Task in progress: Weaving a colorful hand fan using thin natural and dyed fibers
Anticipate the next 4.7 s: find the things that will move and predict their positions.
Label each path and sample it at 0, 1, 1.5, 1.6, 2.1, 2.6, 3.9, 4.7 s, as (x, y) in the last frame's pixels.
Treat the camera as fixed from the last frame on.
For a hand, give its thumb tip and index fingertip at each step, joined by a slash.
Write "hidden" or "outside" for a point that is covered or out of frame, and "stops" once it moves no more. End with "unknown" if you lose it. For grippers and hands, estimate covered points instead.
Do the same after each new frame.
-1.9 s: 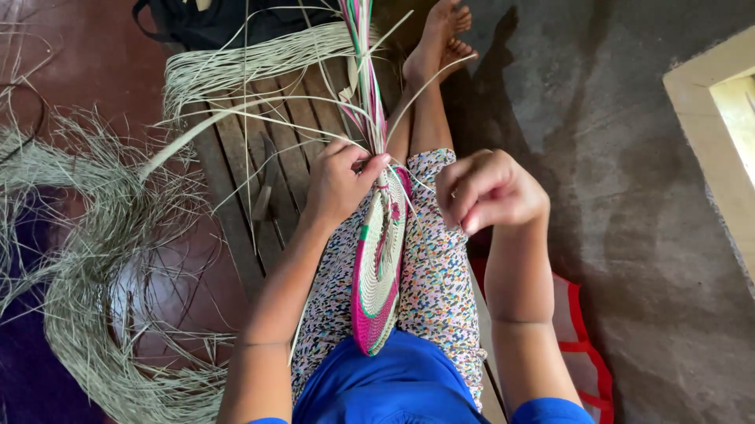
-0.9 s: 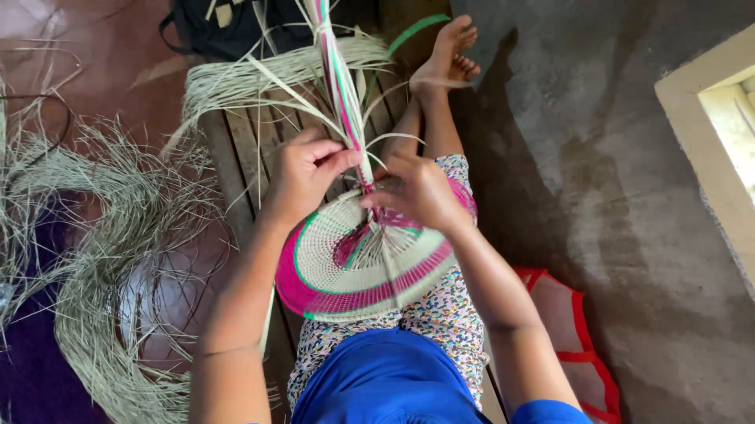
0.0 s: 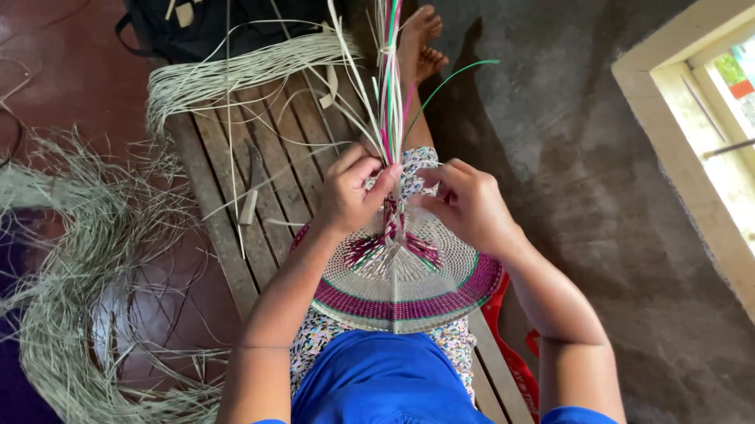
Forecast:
colorful woven hand fan: (394, 241) (411, 248) (384, 235) (385, 237) (381, 234) (377, 232) (374, 237) (396, 245)
left hand: (406, 166)/(385, 178) (398, 175)/(379, 181) (388, 157)/(372, 164) (388, 160)/(372, 167) (377, 159)/(359, 171) (373, 161)/(351, 174) (360, 160)/(338, 180) (399, 159)/(383, 171)
right hand: (417, 202)/(418, 181) (382, 202)/(390, 168) (371, 174)/(391, 141) (379, 163)/(403, 126) (369, 242)/(385, 225) (402, 138)/(397, 169) (367, 201)/(375, 191) (393, 189)/(414, 147)

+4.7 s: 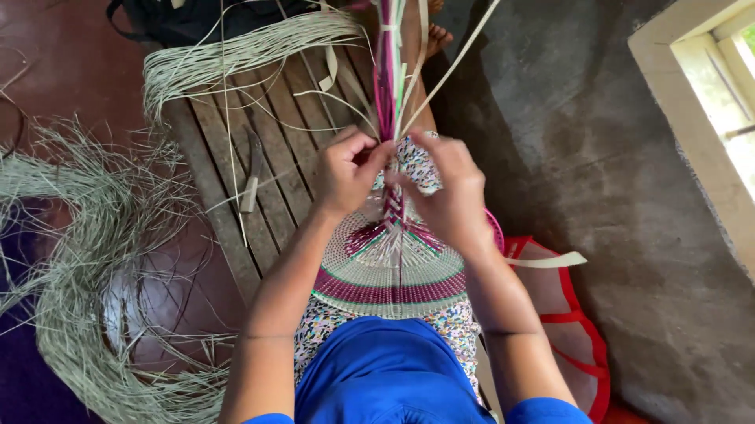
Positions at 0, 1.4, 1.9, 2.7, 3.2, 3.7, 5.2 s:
colorful woven hand fan: (394, 236) (405, 239) (405, 239) (429, 253) (391, 241) (365, 225) (367, 225)
left hand: (396, 145)/(380, 158) (421, 154)/(393, 165) (409, 145)/(383, 166) (438, 172)/(415, 179) (368, 166)/(338, 176) (363, 138)/(354, 155) (358, 149)/(334, 166)
right hand: (391, 177)/(412, 132) (438, 128)/(446, 98) (415, 153)/(423, 143) (525, 79)/(519, 102) (343, 194)/(352, 190) (344, 164)/(358, 137) (356, 191)/(364, 175)

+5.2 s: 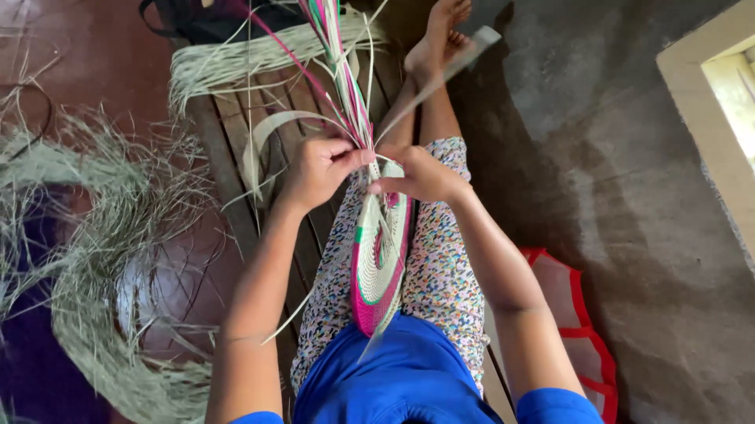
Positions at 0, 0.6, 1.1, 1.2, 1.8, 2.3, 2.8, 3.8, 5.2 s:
colorful woven hand fan: (380, 230) (389, 231) (399, 246) (399, 254) (413, 249) (410, 250) (428, 266) (379, 234) (379, 228)
left hand: (376, 155)/(351, 170) (388, 147)/(378, 155) (413, 160)/(406, 167) (418, 167)/(406, 172) (422, 171)/(413, 173) (429, 165)/(399, 176) (452, 179)/(420, 186) (375, 145)/(365, 157) (364, 151)/(351, 162)
right hand: (371, 196)/(379, 181) (367, 199)/(394, 158) (400, 228)/(407, 231) (395, 261)/(404, 255) (454, 149)/(455, 113) (432, 238)/(444, 240) (571, 152)/(531, 156) (358, 164)/(383, 129) (382, 165)/(384, 134)

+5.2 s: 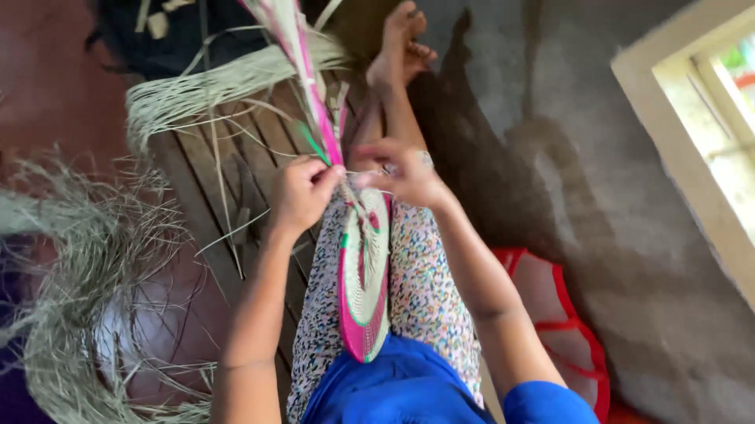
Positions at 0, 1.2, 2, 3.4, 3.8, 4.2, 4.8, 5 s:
colorful woven hand fan: (365, 247) (400, 253) (418, 259) (411, 269) (423, 279) (418, 274) (409, 279) (408, 278)
left hand: (343, 172)/(330, 184) (405, 170)/(399, 176) (430, 187)/(406, 191) (429, 197)/(402, 205) (423, 187)/(400, 195) (406, 199)/(386, 205) (390, 209)/(363, 205) (388, 218)/(359, 214)
right hand: (362, 185)/(361, 153) (403, 179)/(417, 184) (442, 151)/(434, 144) (420, 233)/(423, 236) (567, 213)/(507, 197) (365, 222)/(392, 160) (365, 232)/(366, 175) (366, 239)/(364, 200)

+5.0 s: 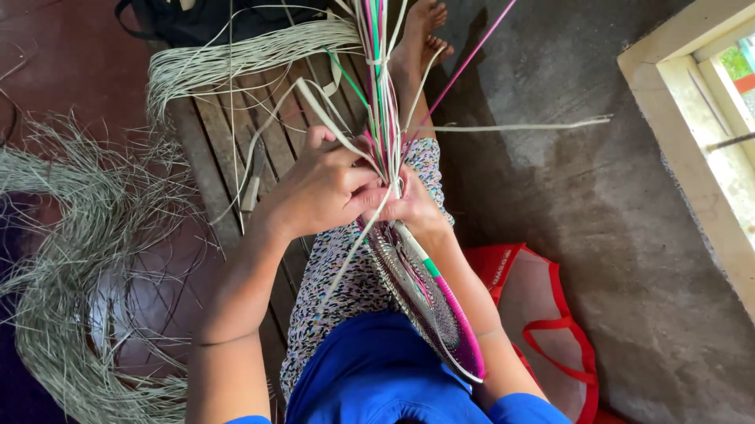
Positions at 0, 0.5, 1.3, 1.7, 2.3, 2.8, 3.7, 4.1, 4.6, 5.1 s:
colorful woven hand fan: (407, 259) (380, 230) (370, 219) (370, 218) (372, 219) (371, 216) (369, 224) (370, 221) (361, 214) (381, 223)
left hand: (391, 197)/(363, 192) (378, 136)/(373, 138) (368, 142)/(365, 151) (367, 145)/(363, 148) (366, 151)/(360, 153) (367, 140)/(357, 151) (367, 142)/(350, 149) (371, 152)/(356, 144) (351, 123)/(330, 138) (392, 143)/(374, 149)
right hand: (367, 219)/(367, 182) (352, 142)/(367, 147) (368, 192)/(366, 195) (368, 162)/(378, 152) (371, 164)/(378, 163) (466, 173)/(454, 188) (389, 166)/(386, 152) (357, 99)/(363, 117) (346, 165)/(359, 151) (369, 181)/(393, 147)

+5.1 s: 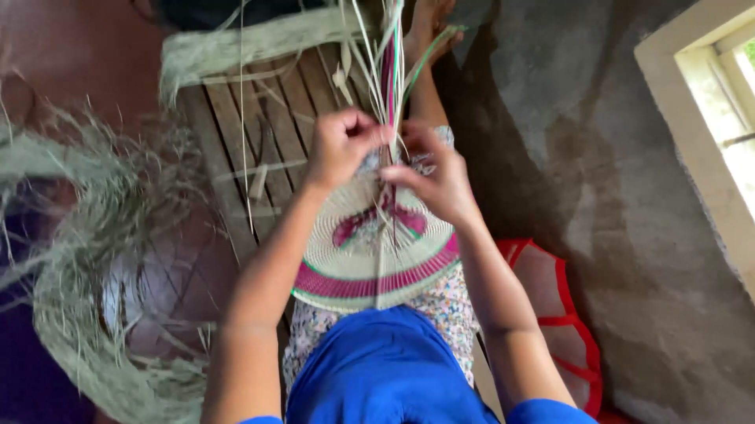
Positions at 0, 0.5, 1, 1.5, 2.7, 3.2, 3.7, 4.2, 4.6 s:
colorful woven hand fan: (383, 218) (386, 223) (403, 240) (400, 238) (383, 218) (382, 222) (379, 220) (372, 219) (395, 219)
left hand: (397, 136)/(378, 142) (411, 141)/(385, 145) (441, 162)/(410, 162) (402, 158)/(381, 157) (390, 150)/(379, 153) (383, 149)/(372, 154) (368, 144)/(357, 160) (366, 137)/(352, 147) (397, 144)/(386, 145)
right hand: (372, 175)/(397, 140) (395, 215)/(411, 217) (527, 116)/(509, 134) (383, 187)/(384, 187) (381, 144)/(402, 106) (385, 174)/(392, 167) (387, 142)/(387, 125) (356, 183)/(382, 179) (407, 149)/(441, 104)

